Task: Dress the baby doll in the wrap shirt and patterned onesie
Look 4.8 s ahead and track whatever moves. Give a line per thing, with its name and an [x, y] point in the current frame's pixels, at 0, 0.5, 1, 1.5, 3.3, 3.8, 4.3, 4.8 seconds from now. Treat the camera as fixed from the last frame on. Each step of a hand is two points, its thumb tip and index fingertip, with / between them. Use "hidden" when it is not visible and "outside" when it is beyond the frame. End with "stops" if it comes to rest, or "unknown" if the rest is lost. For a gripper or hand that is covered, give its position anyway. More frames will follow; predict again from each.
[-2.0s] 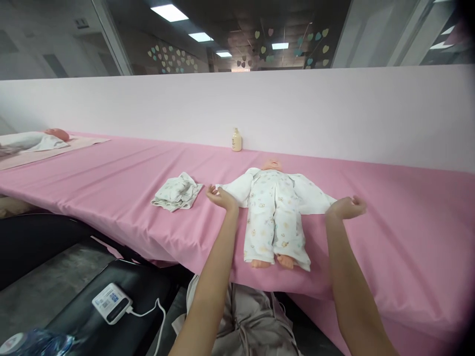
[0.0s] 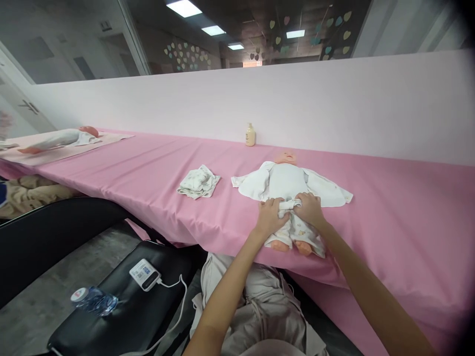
patterned baby pants: [292, 223] [291, 226] [292, 230] [291, 233] [336, 323] [324, 260] [354, 275] [379, 271]
left hand: [288, 213]/[284, 201] [287, 216]/[284, 210] [291, 226]/[286, 217] [293, 263]/[287, 223] [283, 287]/[279, 284] [336, 322]/[307, 255] [347, 335]/[347, 304] outside/[354, 320]
right hand: [295, 205]/[296, 202] [296, 213]/[296, 211] [297, 228]/[301, 216] [296, 254]/[301, 227] unknown

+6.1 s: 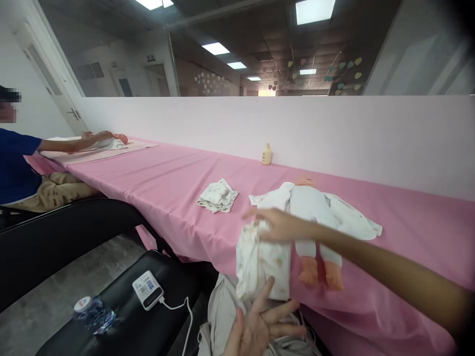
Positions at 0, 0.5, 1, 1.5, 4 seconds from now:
patterned baby pants: [263, 261] [232, 163] [237, 178] stops
white wrap shirt: [345, 217] [345, 217] [284, 195] [366, 201] [336, 214]
baby doll with white body: [310, 208] [310, 208] [310, 208] [299, 213] hidden
right hand: [260, 235]/[241, 221] [232, 165]/[231, 153] [293, 184]/[290, 186] [286, 194]/[284, 190] [344, 211]/[338, 206]

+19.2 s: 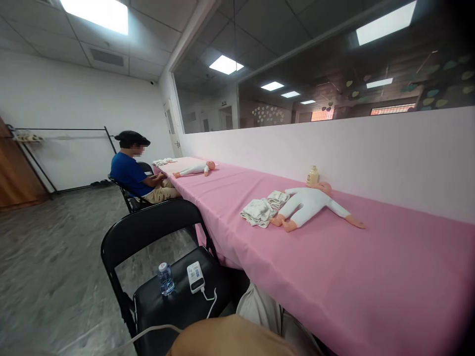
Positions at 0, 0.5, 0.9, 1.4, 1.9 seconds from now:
white wrap shirt: hidden hidden outside [361, 337] outside

